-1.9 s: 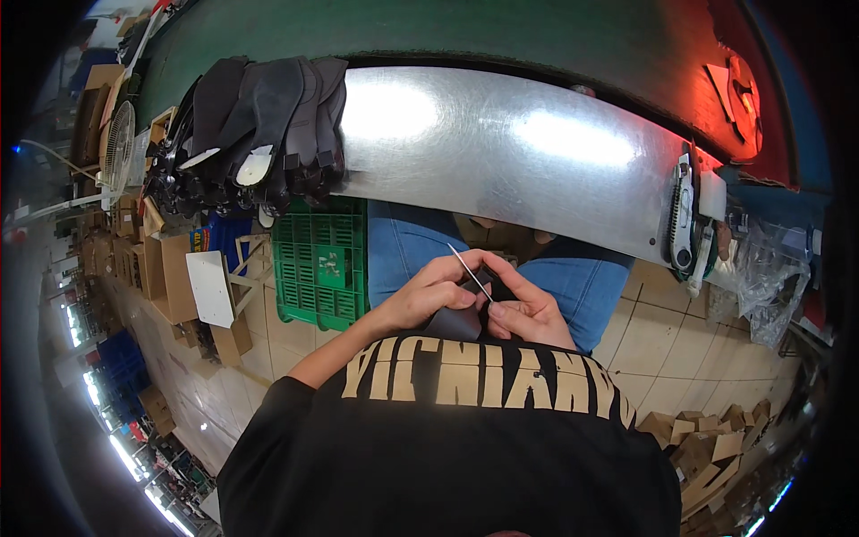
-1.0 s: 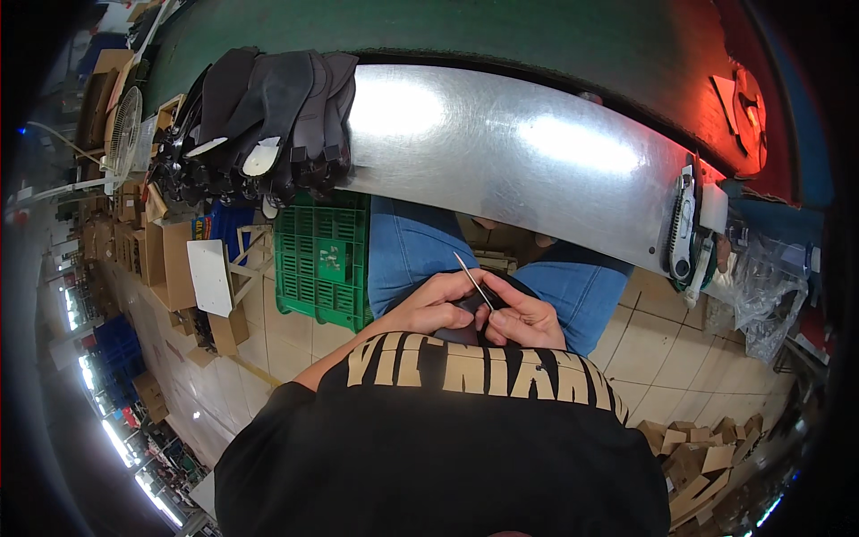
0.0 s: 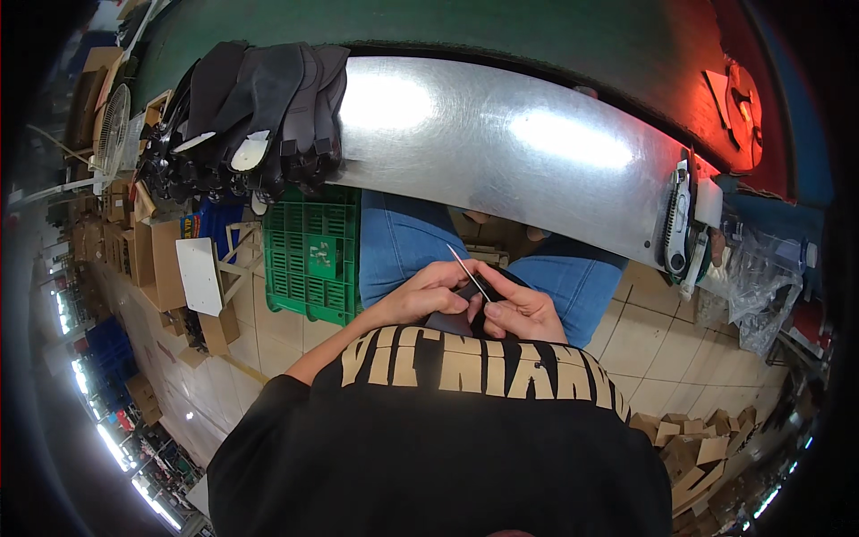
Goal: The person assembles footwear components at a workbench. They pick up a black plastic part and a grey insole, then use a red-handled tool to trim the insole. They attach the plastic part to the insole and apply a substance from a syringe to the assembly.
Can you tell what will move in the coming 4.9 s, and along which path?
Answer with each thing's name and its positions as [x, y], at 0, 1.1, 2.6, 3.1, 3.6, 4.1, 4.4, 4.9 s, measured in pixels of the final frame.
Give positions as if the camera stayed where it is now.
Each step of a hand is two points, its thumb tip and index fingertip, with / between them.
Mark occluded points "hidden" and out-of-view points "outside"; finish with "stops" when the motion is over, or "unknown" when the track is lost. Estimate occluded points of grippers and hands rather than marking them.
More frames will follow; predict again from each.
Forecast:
thin knife with reddish wooden handle: [487, 299] [494, 307] [507, 251] [504, 255] [501, 261] [496, 261] [485, 267] [498, 256]
dark grey sole with black heel: [455, 318] [456, 322] [461, 257] [459, 256] [456, 257] [452, 258] [443, 263] [460, 259]
left hand: [458, 309]/[496, 288] [464, 307]/[494, 289] [460, 211]/[477, 178] [457, 210]/[481, 187] [463, 209]/[483, 194] [460, 208]/[477, 202] [456, 209]/[472, 208] [461, 275]/[491, 212]
right hand: [488, 311]/[479, 267] [489, 320]/[481, 268] [485, 266]/[483, 271] [480, 269]/[478, 270] [475, 272]/[476, 273] [472, 274]/[472, 277] [462, 279]/[465, 286] [483, 273]/[479, 291]

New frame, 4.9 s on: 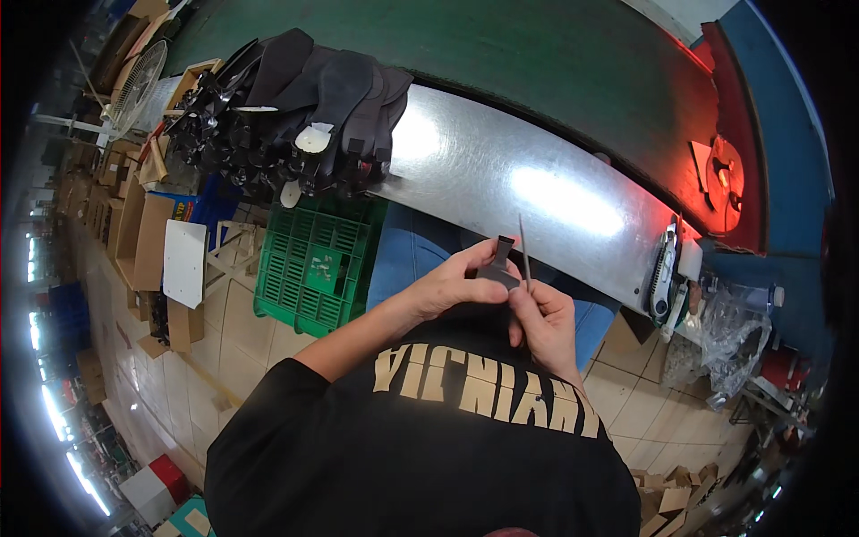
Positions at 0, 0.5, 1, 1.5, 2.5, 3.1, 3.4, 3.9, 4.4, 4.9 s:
thin knife with reddish wooden handle: [528, 279] [524, 311] [503, 297] [510, 295] [533, 285] [529, 294] [542, 289] [535, 293] [539, 289] [576, 277]
dark grey sole with black heel: [494, 278] [487, 301] [478, 305] [477, 311] [499, 318] [502, 303] [512, 296] [515, 286] [512, 294] [502, 271]
left hand: [503, 288]/[520, 244] [485, 336]/[518, 279] [500, 313]/[512, 277] [503, 319]/[521, 292] [519, 337]/[534, 290] [520, 332]/[520, 271] [523, 320]/[527, 259] [523, 306]/[542, 236] [528, 315]/[539, 244] [519, 296]/[517, 222]
right hand: [513, 292]/[506, 309] [527, 322]/[539, 266] [508, 301]/[509, 258] [514, 305]/[506, 271] [537, 290]/[519, 267] [534, 300]/[532, 255] [545, 296]/[544, 252] [538, 297]/[540, 254] [543, 291]/[528, 268] [581, 279]/[567, 249]

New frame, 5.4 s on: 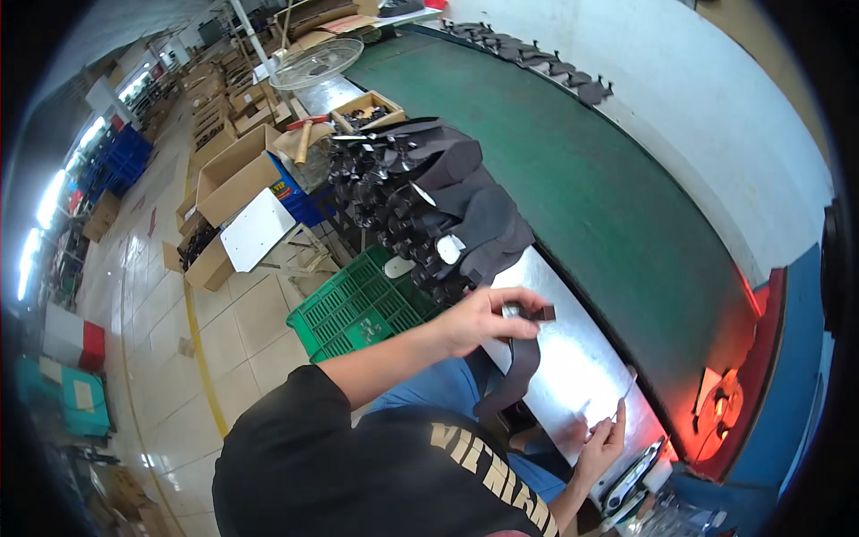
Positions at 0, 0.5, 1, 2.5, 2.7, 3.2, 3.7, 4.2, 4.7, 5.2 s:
thin knife with reddish wooden handle: [617, 409] [598, 409] [601, 411] [604, 428] stops
dark grey sole with black heel: [523, 360] [403, 128] [456, 142] [456, 142] [456, 142] hidden hidden hidden hidden hidden
small brown cardboard piece: [705, 388] [705, 388] [705, 388] [710, 372] [707, 373] [723, 374] [618, 383] [587, 426] [587, 429] outside
left hand: [529, 329]/[539, 304] [367, 131]/[358, 126] [348, 142]/[336, 125] [572, 393]/[578, 393] [572, 393]/[578, 392] [573, 391]/[577, 390] [574, 393]/[580, 391] [574, 391]/[578, 389] [566, 397]/[582, 389] [557, 434]/[592, 416]
right hand: [605, 421]/[620, 400] [594, 417]/[603, 404] [586, 419]/[605, 403] [689, 373]/[706, 351] [689, 375]/[707, 354] [712, 373]/[736, 353] [687, 383]/[701, 367] [624, 369]/[631, 360] [617, 372]/[617, 366] outside

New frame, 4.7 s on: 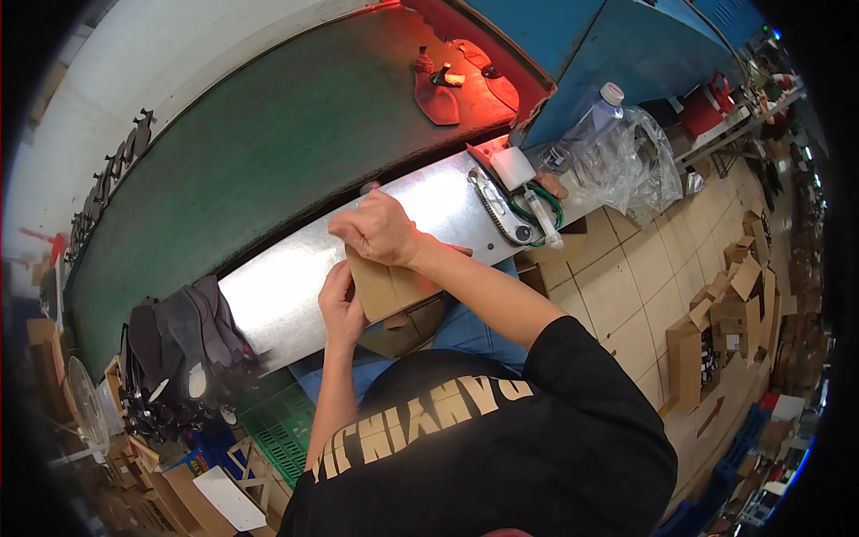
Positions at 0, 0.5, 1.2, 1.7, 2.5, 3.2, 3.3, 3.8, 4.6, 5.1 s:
thin knife with reddish wooden handle: [456, 250] [456, 250] [418, 225] [426, 220] [409, 224] stops
dark grey sole with black heel: [434, 91] [434, 91] [434, 91] [442, 96] [421, 90] [361, 327] [367, 332] [376, 324] [378, 330] [378, 335]
small brown cardboard piece: [391, 281] [606, 299] hidden hidden hidden hidden hidden hidden hidden hidden
left hand: [367, 281]/[362, 261] [407, 299]/[393, 257] [443, 277]/[430, 233] [450, 269]/[428, 218] [401, 241]/[381, 208] [348, 321]/[345, 301] [354, 331]/[355, 311] [341, 335]/[333, 309] [337, 344]/[329, 320] [341, 352]/[335, 326]
right hand: [336, 229]/[336, 223] [660, 262]/[633, 256] [612, 253]/[608, 244] [435, 78]/[450, 73] [405, 96]/[407, 84] [375, 260]/[358, 241] [373, 265]/[356, 243] [396, 355]/[392, 309] [396, 344]/[376, 309] [394, 347]/[374, 325]

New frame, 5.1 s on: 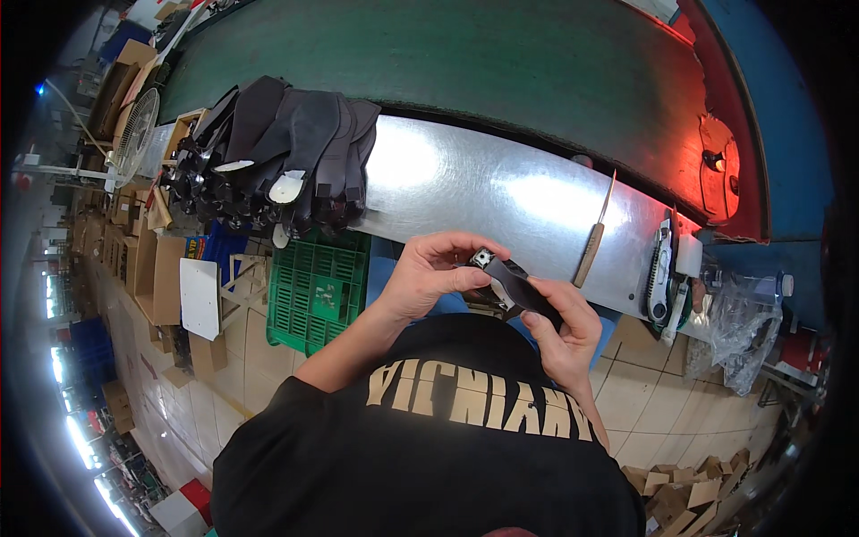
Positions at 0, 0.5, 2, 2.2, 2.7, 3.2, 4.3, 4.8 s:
left hand: [483, 280]/[495, 252] [485, 280]/[497, 251] [471, 299]/[503, 289] [473, 297]/[507, 274] [478, 286]/[509, 256] [481, 286]/[510, 258] [484, 274]/[511, 252] [485, 268]/[504, 266]
right hand: [526, 314]/[533, 284] [526, 315]/[532, 279] [523, 323]/[524, 284] [525, 316]/[529, 275] [521, 307]/[521, 294] [517, 312]/[517, 299] [510, 314]/[515, 301] [515, 310]/[529, 302]

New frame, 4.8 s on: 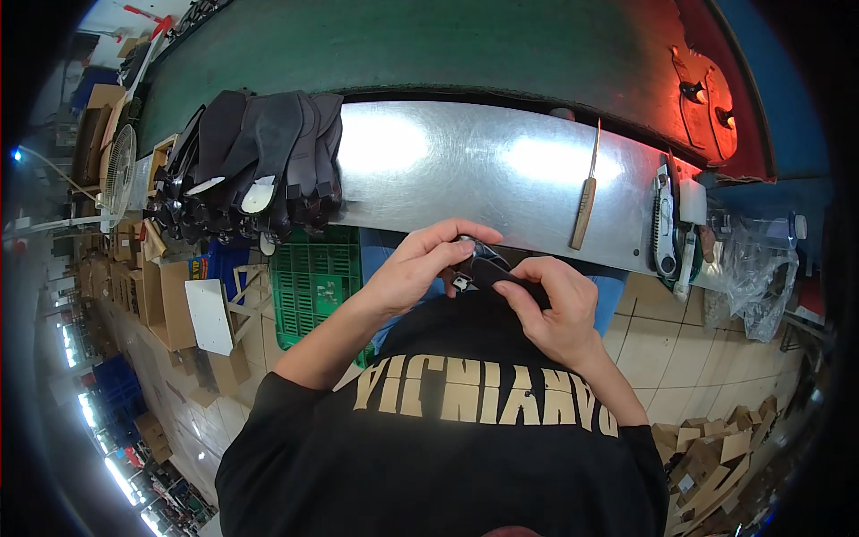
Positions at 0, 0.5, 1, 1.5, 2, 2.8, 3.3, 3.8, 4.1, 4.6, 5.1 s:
thin knife with reddish wooden handle: [591, 181] [591, 181] [591, 181] [591, 182] [503, 273] [488, 275] [523, 242] [480, 257] [455, 292] [489, 256] [474, 268]
dark grey sole with black heel: [503, 273] [505, 279] [502, 285] [493, 190] [518, 187] [516, 197] [511, 211] [513, 204] [509, 187] [480, 150] [477, 156]
left hand: [468, 243]/[491, 238] [479, 263]/[496, 258] [490, 270]/[489, 271] [421, 208]/[440, 199] [454, 209]/[469, 208] [429, 187]/[473, 207] [399, 186]/[462, 220] [401, 179]/[452, 212] [414, 174]/[455, 201] [410, 171]/[464, 211] [410, 172]/[457, 191]
right hand: [506, 284]/[520, 273] [504, 282]/[520, 277] [500, 287]/[512, 280] [596, 173]/[608, 156] [512, 277]/[511, 227] [491, 277]/[491, 231] [514, 251]/[494, 232] [485, 269]/[482, 258] [472, 292]/[469, 283] [487, 266]/[492, 266] [474, 279]/[479, 278]

